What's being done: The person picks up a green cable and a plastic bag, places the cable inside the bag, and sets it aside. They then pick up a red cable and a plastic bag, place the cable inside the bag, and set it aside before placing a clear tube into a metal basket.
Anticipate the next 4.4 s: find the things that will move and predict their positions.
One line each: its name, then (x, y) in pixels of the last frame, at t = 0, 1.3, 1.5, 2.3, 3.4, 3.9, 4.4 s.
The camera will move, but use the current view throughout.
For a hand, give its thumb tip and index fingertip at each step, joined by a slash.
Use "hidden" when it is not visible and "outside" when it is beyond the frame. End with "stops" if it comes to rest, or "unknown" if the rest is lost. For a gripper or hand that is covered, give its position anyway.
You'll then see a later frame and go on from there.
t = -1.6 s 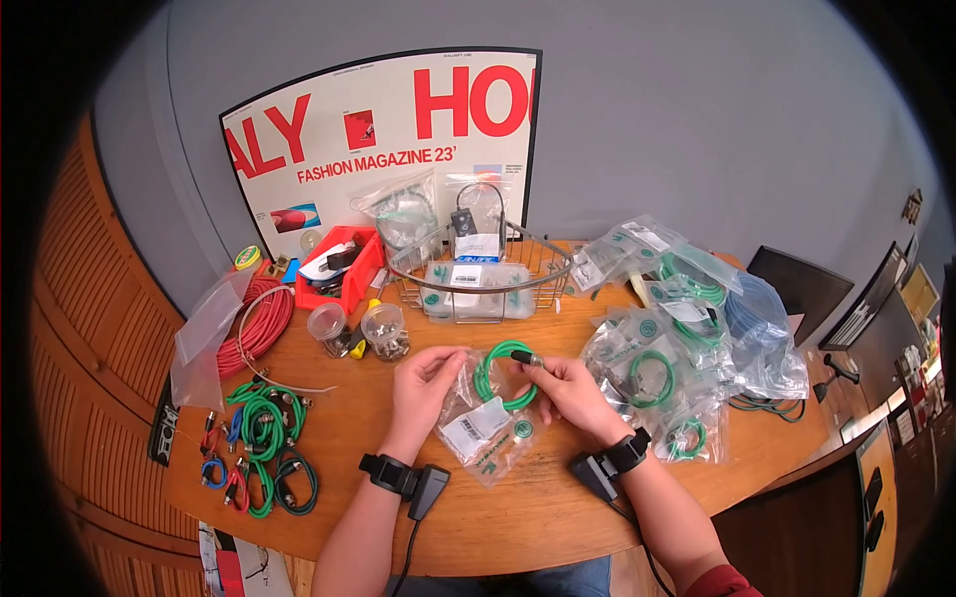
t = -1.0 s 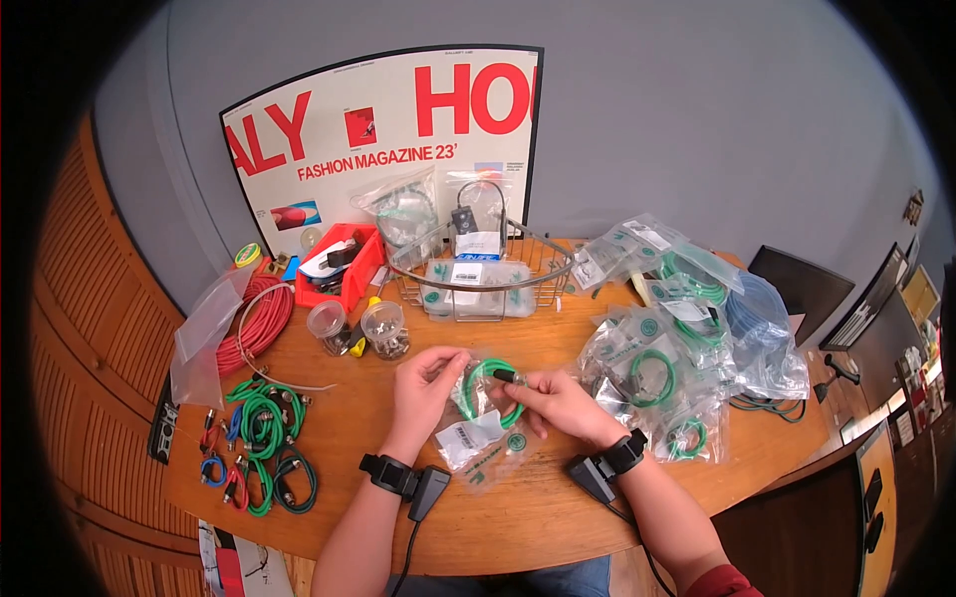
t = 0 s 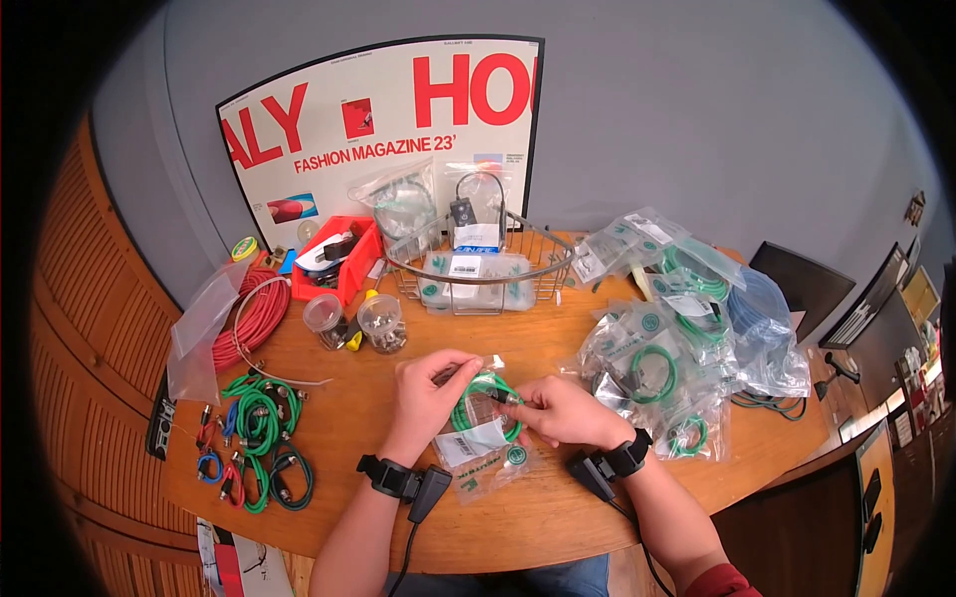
coiled green cable: (485, 409) (455, 383) (450, 378) (457, 385) (689, 313) hidden hidden
clear plastic bag with white label: (482, 436) (470, 388) (466, 385) (473, 388) (688, 320) hidden hidden
left hand: (475, 364)/(474, 361) (410, 332)/(419, 329) (402, 331)/(411, 327) (413, 334)/(422, 336) (463, 359)/(467, 351) (480, 371)/(486, 369) (465, 365)/(481, 373)
right hand: (502, 409)/(516, 429) (497, 401)/(487, 353) (512, 382)/(500, 349) (505, 389)/(505, 345) (713, 339)/(701, 324) (611, 321)/(598, 302) (480, 267)/(476, 257)

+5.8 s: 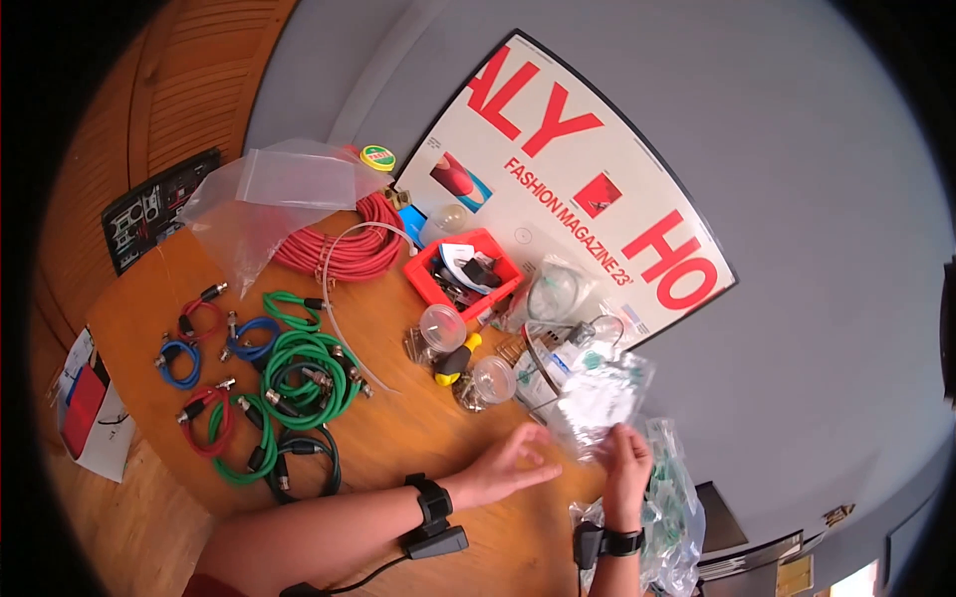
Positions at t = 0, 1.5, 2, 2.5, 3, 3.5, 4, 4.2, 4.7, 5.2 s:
clear plastic bag with white label: (597, 400) (545, 468) (531, 464) (532, 463) (535, 462) (536, 462) (529, 454) (515, 459) (509, 469) (520, 485)
coiled green cable: (303, 384) (303, 384) (303, 384) (308, 387) (306, 379) (376, 393) (468, 424) (457, 430) (481, 469) (500, 495)
left hand: (555, 471)/(550, 441) (522, 494)/(545, 464) (521, 496)/(541, 457) (334, 402)/(371, 386) (336, 387)/(364, 379) (436, 391)/(444, 384) (515, 419)/(520, 410) (497, 419)/(504, 409) (514, 444)/(521, 414) (532, 471)/(540, 428)
right hand: (623, 427)/(612, 430) (564, 478)/(552, 470) (554, 481)/(550, 464) (567, 480)/(561, 467) (572, 482)/(565, 466) (573, 484)/(566, 468) (563, 479)/(560, 464) (555, 478)/(552, 466) (534, 495)/(524, 479) (546, 496)/(537, 471)

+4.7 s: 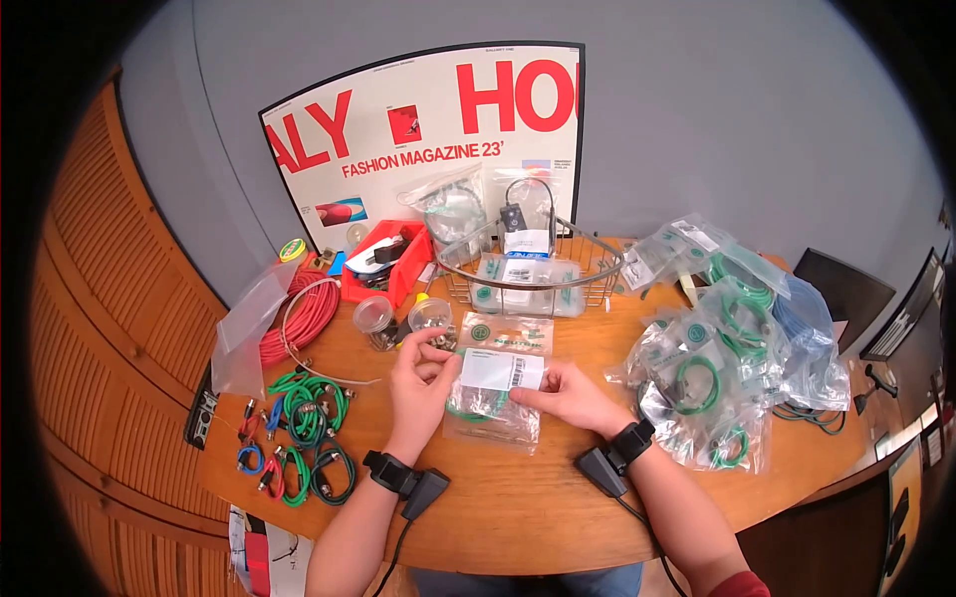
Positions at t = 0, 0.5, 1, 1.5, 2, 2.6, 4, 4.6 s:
clear plastic bag with white label: (499, 382) (514, 390) (520, 382) (515, 392) (519, 392) (481, 345) (730, 327) (730, 327)
coiled green cable: (476, 397) (507, 410) (512, 403) (513, 410) (518, 415) (475, 365) (726, 323) (726, 323)
left hand: (457, 360)/(442, 332) (480, 373)/(465, 331) (484, 382)/(485, 359) (486, 397)/(494, 374) (483, 396)/(499, 385) (458, 343)/(461, 335) (497, 263)/(499, 246) (523, 278)/(531, 254)
right hand: (515, 394)/(506, 383) (514, 389)/(503, 369) (525, 374)/(511, 361) (528, 369)/(508, 371) (531, 370)/(509, 367) (575, 328)/(528, 339) (552, 348)/(522, 352) (555, 347)/(525, 348)

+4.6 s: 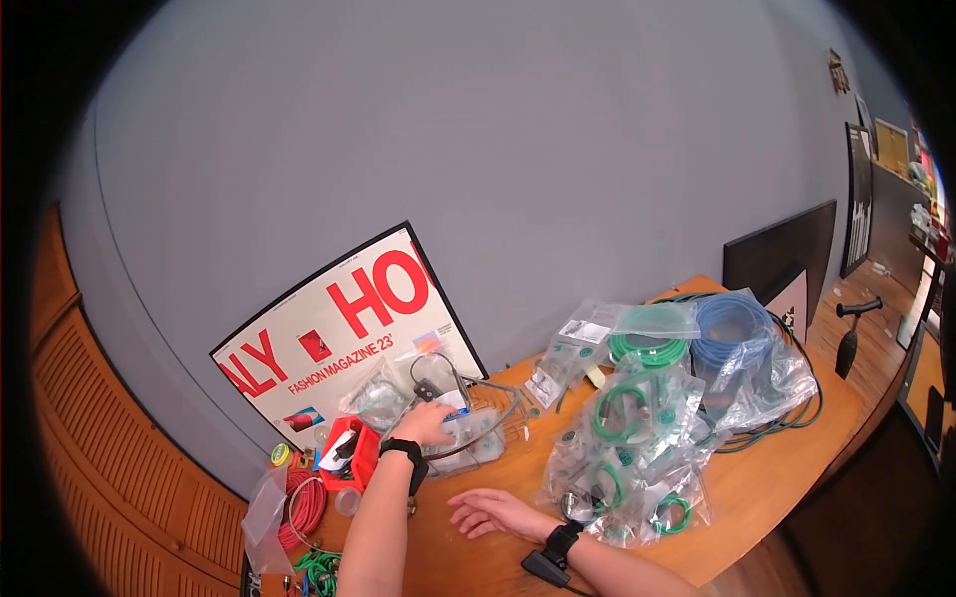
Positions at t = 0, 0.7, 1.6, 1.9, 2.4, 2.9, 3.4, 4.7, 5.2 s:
clear plastic bag with white label: (463, 440) (442, 485) (469, 500) (469, 503) (469, 502) (474, 501) (467, 505) (472, 510) (466, 516)
left hand: (449, 437)/(450, 414) (421, 482)/(410, 472) (441, 495)/(447, 496) (432, 491)/(446, 499) (434, 491)/(445, 489) (451, 500)/(451, 492) (450, 500)/(437, 479) (409, 521)/(386, 487) (316, 586)/(309, 577)
right hand: (469, 497)/(451, 503) (478, 487)/(457, 491) (465, 481)/(455, 481) (469, 482)/(460, 484) (472, 475)/(463, 482) (471, 488)/(464, 487) (468, 491)/(458, 493) (467, 484)/(459, 491) (461, 486)/(453, 496)

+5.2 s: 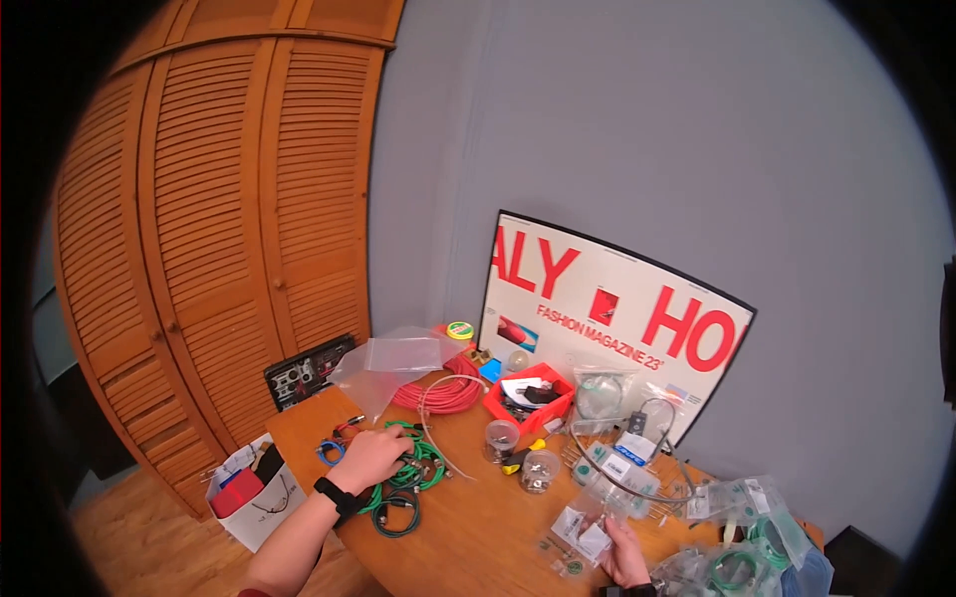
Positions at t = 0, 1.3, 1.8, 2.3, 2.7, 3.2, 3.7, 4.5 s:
coiled dark green cable: (400, 469) (573, 513) (575, 525) (572, 519) (572, 529) (577, 529) (586, 525) (596, 525)
left hand: (402, 464)/(407, 453) (579, 500)/(586, 498) (577, 515)/(583, 512) (585, 515)/(583, 502) (583, 520)/(583, 510) (581, 518)/(580, 509) (585, 518)/(585, 498) (587, 533)/(588, 517)
right hand: (611, 518)/(593, 518) (612, 516)/(596, 505) (617, 516)/(594, 508) (612, 516)/(592, 510) (606, 519)/(587, 514) (603, 517)/(586, 511) (615, 512)/(600, 502) (620, 513)/(602, 498)

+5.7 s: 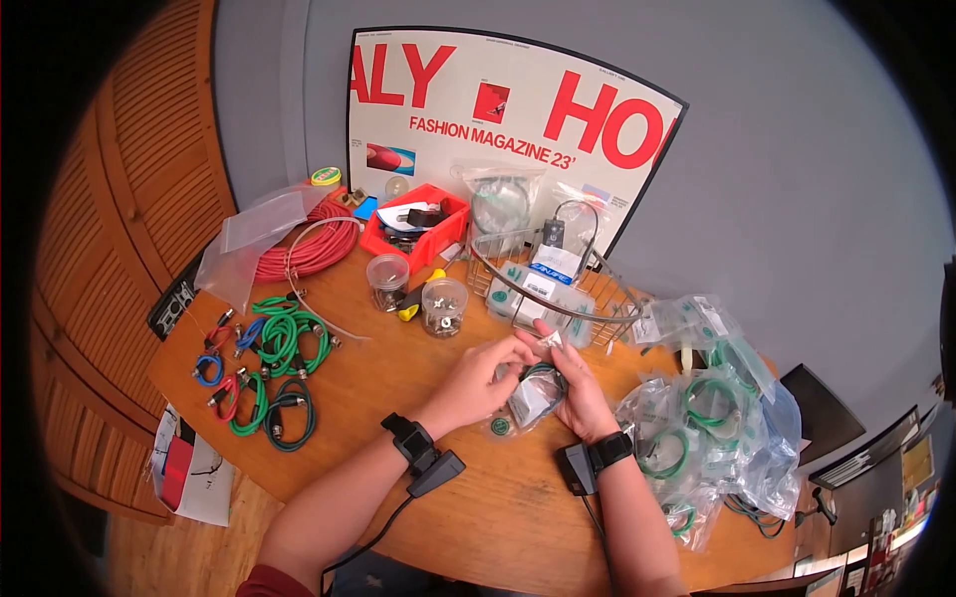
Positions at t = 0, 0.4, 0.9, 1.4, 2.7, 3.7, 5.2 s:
clear plastic bag with white label: (530, 391) (530, 392) (531, 398) (525, 424) (507, 380) (510, 378) (537, 375)
coiled dark green cable: (539, 388) (542, 389) (544, 393) (545, 415) (514, 374) (525, 364) (550, 365)
left hand: (522, 372)/(527, 361) (515, 379)/(525, 355) (520, 380)/(530, 354) (534, 411)/(532, 372) (502, 346)/(504, 336) (500, 333)/(491, 325) (522, 370)/(515, 349)
right hand: (557, 345)/(536, 321) (559, 349)/(539, 320) (563, 348)/(535, 325) (557, 355)/(524, 331) (511, 384)/(520, 328) (544, 351)/(536, 331) (571, 340)/(564, 334)

